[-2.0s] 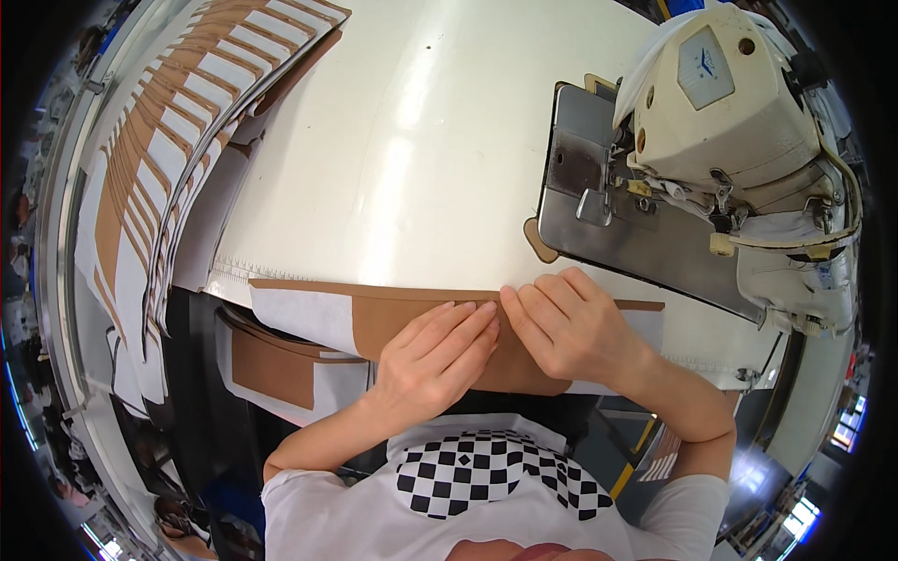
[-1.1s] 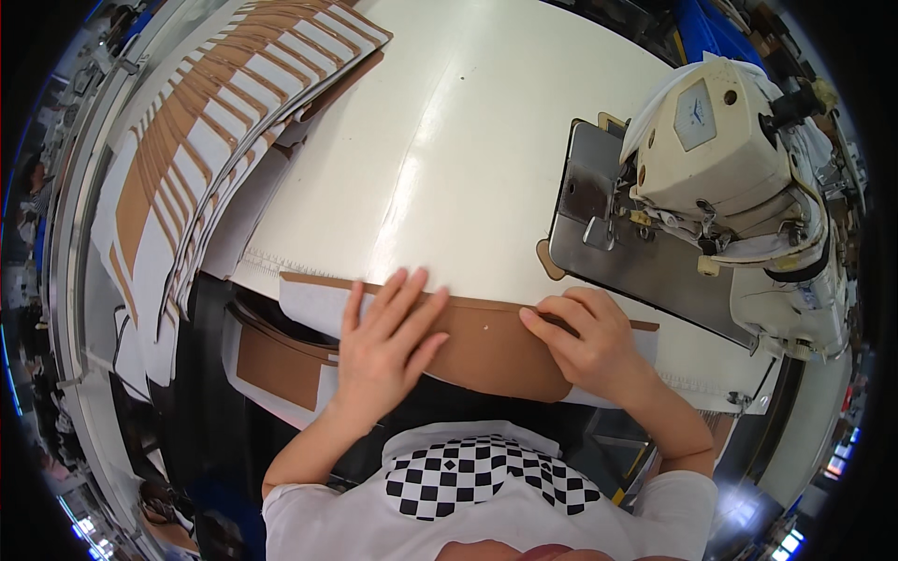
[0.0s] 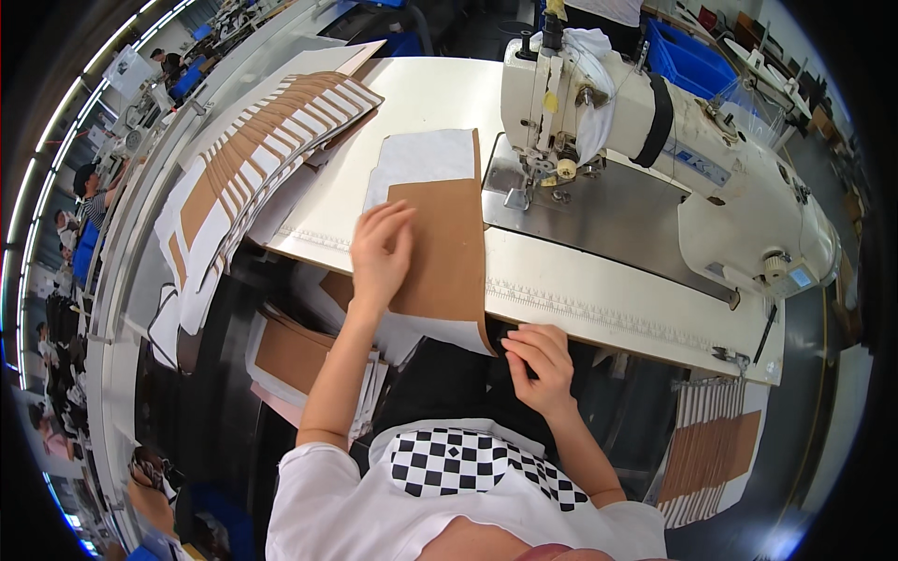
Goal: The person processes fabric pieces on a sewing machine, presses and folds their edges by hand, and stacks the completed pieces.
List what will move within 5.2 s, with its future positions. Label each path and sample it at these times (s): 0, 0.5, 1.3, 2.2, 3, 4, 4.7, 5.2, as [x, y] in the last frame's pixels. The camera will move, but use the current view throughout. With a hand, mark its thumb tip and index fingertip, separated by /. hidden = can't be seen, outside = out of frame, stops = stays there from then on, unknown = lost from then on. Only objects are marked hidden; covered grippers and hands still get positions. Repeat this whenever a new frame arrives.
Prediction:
brown and white fabric panel: [432, 247] [423, 225] [111, 300] [171, 311] [161, 314] stops
brown and white fabric panel: [196, 209] [196, 209] [196, 209] [196, 209] [194, 206] [167, 185] [439, 262] [454, 286]
left hand: [408, 227]/[409, 214] [382, 223]/[363, 226] [116, 326]/[114, 334] [145, 289]/[131, 282] [216, 225]/[221, 229] [140, 184]/[139, 183] [482, 161]/[470, 151] [505, 202]/[512, 193]
right hand: [510, 350]/[508, 340] [523, 270]/[523, 257] [545, 264]/[541, 250] [563, 262]/[560, 249] [545, 276]/[541, 259] [546, 278]/[542, 261] [450, 351]/[442, 326] [510, 250]/[523, 251]

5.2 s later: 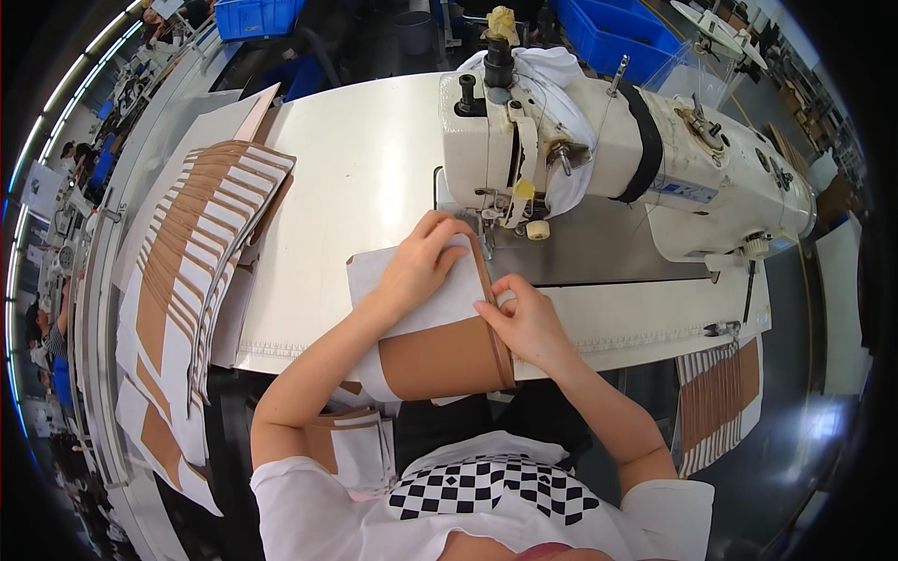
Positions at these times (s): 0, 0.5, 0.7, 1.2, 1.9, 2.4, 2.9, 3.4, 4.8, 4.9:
brown and white fabric panel: [435, 351] [442, 348] [440, 345] [434, 349] [437, 346] [439, 347] [439, 344] [439, 333] [441, 320] [441, 316]
left hand: [462, 250]/[467, 238] [448, 259]/[475, 246] [448, 249]/[475, 234] [446, 252]/[475, 235] [460, 258]/[475, 247] [464, 266]/[479, 250] [466, 267]/[480, 252] [465, 266]/[482, 250] [465, 258]/[478, 242] [465, 254]/[476, 240]
right hand: [482, 303]/[495, 296] [488, 288]/[501, 292] [490, 287]/[496, 276] [494, 301]/[494, 274] [490, 294]/[495, 267] [489, 290]/[496, 265] [490, 290]/[498, 262] [492, 287]/[499, 260] [494, 301]/[500, 260] [494, 298]/[498, 256]

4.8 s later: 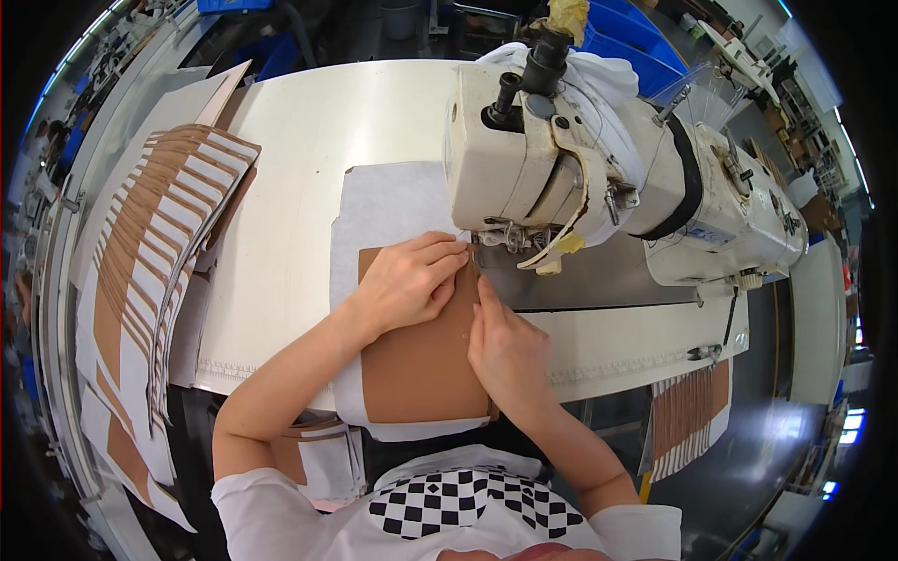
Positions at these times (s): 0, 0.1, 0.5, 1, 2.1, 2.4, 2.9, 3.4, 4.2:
brown and white fabric panel: [418, 339] [418, 335] [415, 324] [417, 299] [412, 247] [409, 238] [409, 219] [409, 202] [408, 181]
left hand: [447, 273]/[463, 257] [447, 269]/[461, 254] [455, 273]/[461, 262] [458, 278]/[461, 266] [458, 274]/[460, 259] [456, 285]/[457, 276] [454, 288]/[463, 272] [452, 274]/[464, 257] [453, 285]/[465, 267]
right hand: [477, 320]/[486, 278] [477, 318]/[484, 273] [476, 304]/[483, 275] [476, 305]/[483, 275] [475, 302]/[481, 272] [475, 303]/[480, 275] [479, 311]/[481, 281] [481, 301]/[479, 273] [481, 309]/[482, 274]

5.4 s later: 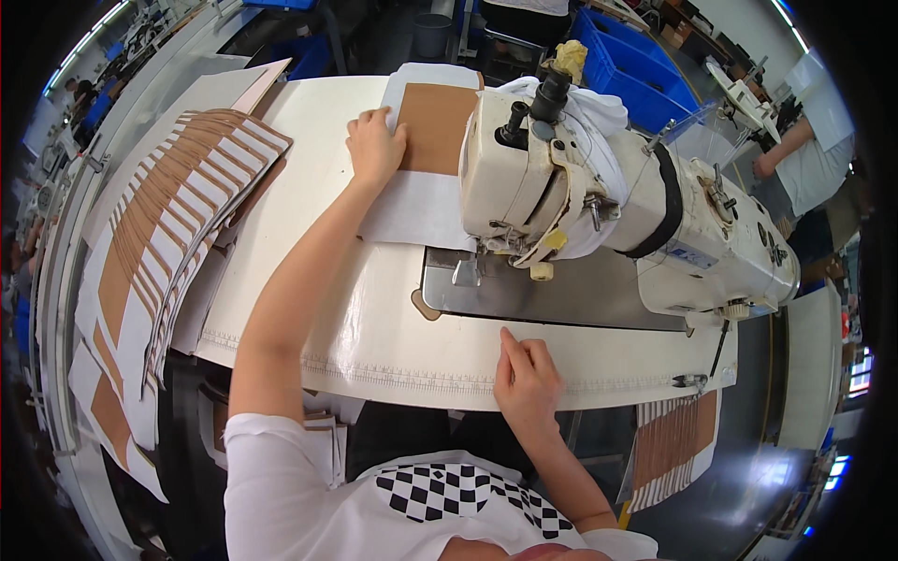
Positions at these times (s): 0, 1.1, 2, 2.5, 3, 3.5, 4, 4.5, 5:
brown and white fabric panel: [109, 418] [109, 418] [117, 410] [81, 397] [92, 392] stops
brown and white fabric panel: [432, 129] [257, 438] [263, 443] stops
left hand: [404, 128]/[388, 130] [251, 460]/[252, 465] [113, 435]/[119, 447] [79, 424]/[73, 429] [103, 434]/[99, 429] [151, 337]/[144, 322] [153, 352]/[151, 333] [152, 353]/[149, 334] [85, 312]/[93, 304]
right hand: [506, 352]/[506, 333] [522, 322]/[518, 307] [531, 313]/[528, 302] [531, 316]/[530, 306] [531, 318]/[529, 306] [530, 325]/[527, 313] [520, 334]/[516, 322] [518, 336]/[513, 323] [510, 338]/[506, 325]

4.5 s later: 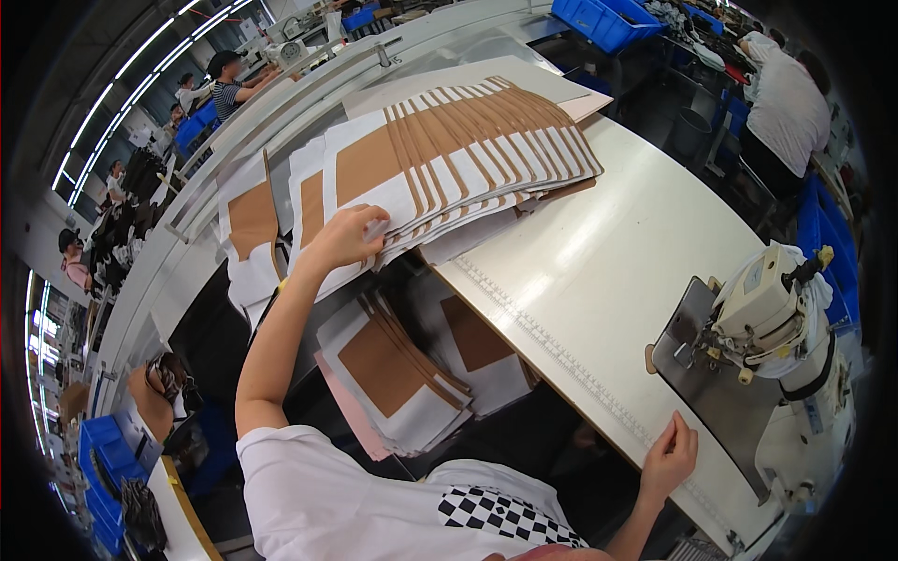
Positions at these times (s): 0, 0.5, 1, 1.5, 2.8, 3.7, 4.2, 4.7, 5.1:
brown and white fabric panel: [368, 165] [348, 167] [569, 303] [569, 389] [601, 398] [610, 395] [613, 393] [618, 388] [620, 385]
left hand: [375, 236]/[384, 220] [328, 156]/[339, 156] [595, 364]/[598, 359] [660, 327]/[645, 317] [661, 339]/[683, 341] [661, 357]/[677, 353] stops
right hand: [674, 425]/[677, 414] [670, 423]/[674, 411] [598, 406]/[605, 376] [651, 417]/[660, 406] [662, 394]/[679, 372] [665, 385]/[679, 370] stops

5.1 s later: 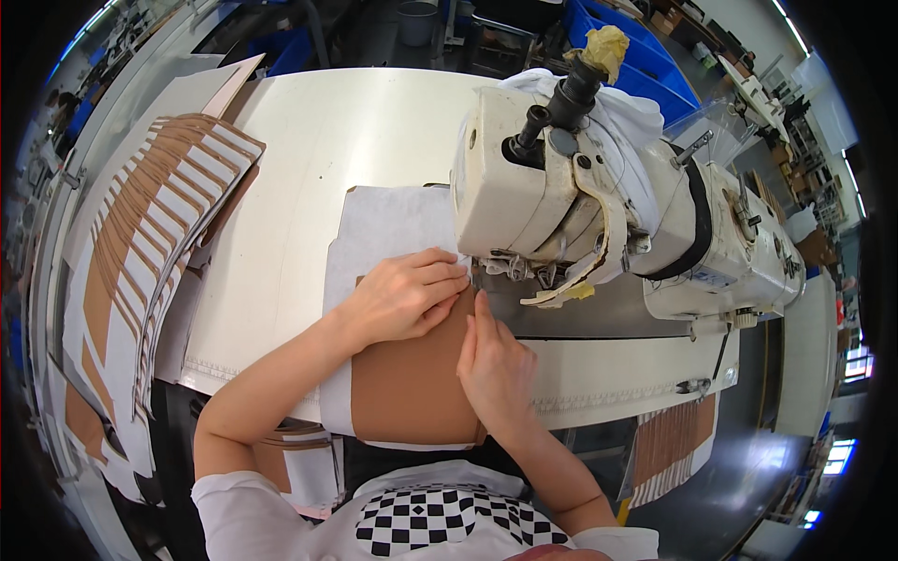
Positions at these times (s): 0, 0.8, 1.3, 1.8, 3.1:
brown and white fabric panel: [411, 367] [409, 357] [407, 355] [406, 342] [410, 317]
left hand: [449, 297]/[463, 284] [448, 294]/[458, 284] [446, 300]/[459, 290] [465, 197]/[472, 164] [449, 296]/[464, 279]

